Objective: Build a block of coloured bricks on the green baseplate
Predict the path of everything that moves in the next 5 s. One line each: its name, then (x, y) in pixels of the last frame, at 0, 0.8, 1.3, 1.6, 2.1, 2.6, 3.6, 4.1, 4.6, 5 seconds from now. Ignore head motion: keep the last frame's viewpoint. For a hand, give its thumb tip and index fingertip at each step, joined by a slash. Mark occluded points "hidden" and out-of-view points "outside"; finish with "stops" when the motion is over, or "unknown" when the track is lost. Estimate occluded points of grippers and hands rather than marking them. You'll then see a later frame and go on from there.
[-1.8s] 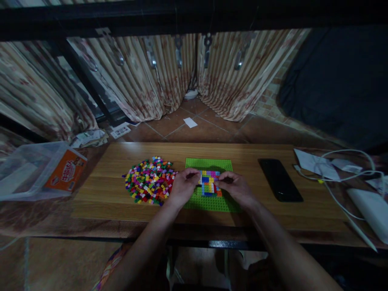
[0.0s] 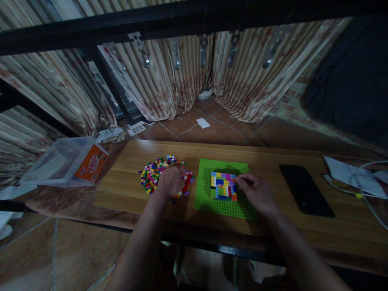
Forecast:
long red brick: (187, 184) (187, 184) (192, 167) (215, 174) (239, 183) (240, 185) (233, 193) (235, 193) stops
left hand: (182, 179)/(185, 178) (181, 177)/(179, 176) (190, 172)/(190, 171) (213, 181)/(215, 178) (236, 195)/(240, 187) (212, 182)/(211, 179) (215, 186)/(212, 183) stops
right hand: (236, 178)/(236, 182) (236, 178)/(235, 183) (244, 172)/(242, 176) (240, 172)/(238, 176) (237, 185)/(233, 189) (238, 188)/(235, 196) (235, 188)/(233, 188) (236, 183)/(235, 191) (233, 183)/(236, 193) (240, 180)/(237, 193)

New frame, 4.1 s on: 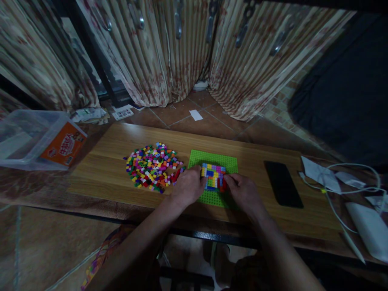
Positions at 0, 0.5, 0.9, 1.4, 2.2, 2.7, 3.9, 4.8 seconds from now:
long red brick: (176, 175) (176, 175) (176, 175) (176, 175) (184, 170) (191, 166) hidden (211, 180)
left hand: (204, 177)/(202, 175) (204, 177)/(201, 175) (204, 178)/(201, 176) (209, 178)/(206, 173) (176, 170)/(175, 174) (189, 169)/(191, 171) (196, 176)/(203, 167) (205, 175)/(204, 166)
right hand: (225, 175)/(223, 183) (222, 176)/(223, 185) (229, 173)/(225, 185) (226, 173)/(225, 177) (225, 166)/(224, 159) (221, 170)/(218, 165) (218, 181)/(214, 181) (215, 175)/(218, 174)

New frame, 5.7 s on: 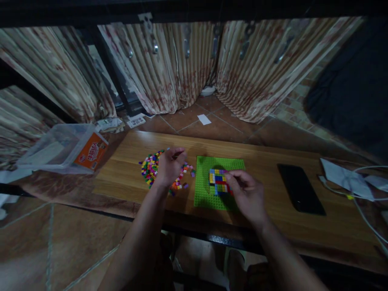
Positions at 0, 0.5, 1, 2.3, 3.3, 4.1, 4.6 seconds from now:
left hand: (186, 154)/(187, 152) (176, 151)/(177, 149) (188, 161)/(192, 163) (186, 175)/(191, 172) (169, 163)/(171, 163) (170, 170)/(175, 166) (169, 170)/(172, 168)
right hand: (227, 177)/(225, 178) (189, 189)/(183, 185) (186, 191)/(183, 190) (193, 188)/(193, 192) (192, 190)/(190, 193) (194, 192)/(192, 196) (194, 192)/(192, 196)

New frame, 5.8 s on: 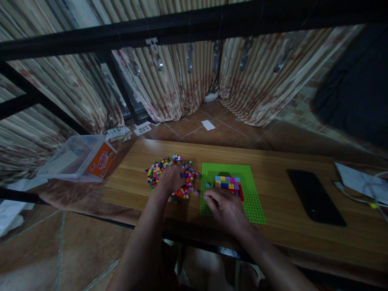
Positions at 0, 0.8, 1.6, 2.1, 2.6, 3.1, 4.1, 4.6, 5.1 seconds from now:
dark blue brick: hidden hidden (245, 178) (239, 193) stops
left hand: (181, 177)/(182, 174) (181, 174)/(183, 175) (230, 182)/(229, 186) (225, 183)/(220, 174) (232, 193)/(227, 175) (233, 192)/(226, 175) (235, 195)/(228, 176) (237, 196)/(229, 176) (218, 179)/(215, 166)
right hand: (207, 196)/(204, 199) (194, 206)/(189, 193) (242, 185)/(239, 174) (241, 199)/(236, 185) (240, 198)/(236, 185) (242, 196)/(240, 194) (240, 191)/(241, 193) (238, 190)/(240, 192) (246, 184)/(244, 188)

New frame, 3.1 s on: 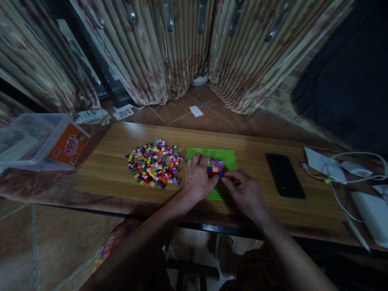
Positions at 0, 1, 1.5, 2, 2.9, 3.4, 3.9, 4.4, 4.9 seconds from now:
left hand: (216, 175)/(210, 160) (217, 178)/(212, 160) (219, 179)/(213, 160) (202, 163)/(200, 150) (164, 175)/(168, 172) (167, 170)/(169, 172) (203, 173)/(206, 174) (215, 174)/(217, 175) (216, 175)/(215, 173)
right hand: (224, 178)/(223, 177) (222, 174)/(224, 176) (221, 173)/(223, 175) (228, 167)/(227, 172) (207, 181)/(210, 162) (208, 181)/(210, 162) (221, 178)/(223, 162) (221, 182)/(220, 163) (222, 172)/(221, 162)

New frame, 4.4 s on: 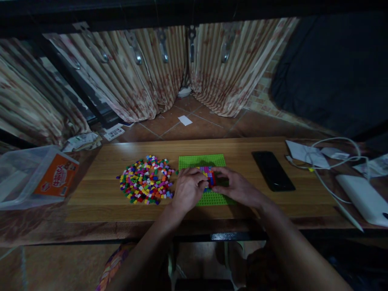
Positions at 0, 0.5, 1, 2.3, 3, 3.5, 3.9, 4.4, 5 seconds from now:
left hand: (206, 182)/(208, 182) (207, 183)/(206, 181) (207, 183)/(206, 182) (207, 184)/(206, 182) (191, 183)/(193, 179) (137, 201)/(140, 196) (140, 202)/(142, 197) (139, 201)/(143, 195) (155, 184)/(155, 183)
right hand: (213, 189)/(209, 170) (212, 178)/(210, 168) (210, 180)/(210, 170) (208, 180)/(211, 175) (208, 180)/(211, 174) (208, 180)/(211, 175) (208, 180)/(210, 175) (207, 179)/(210, 175) (210, 173)/(210, 171)

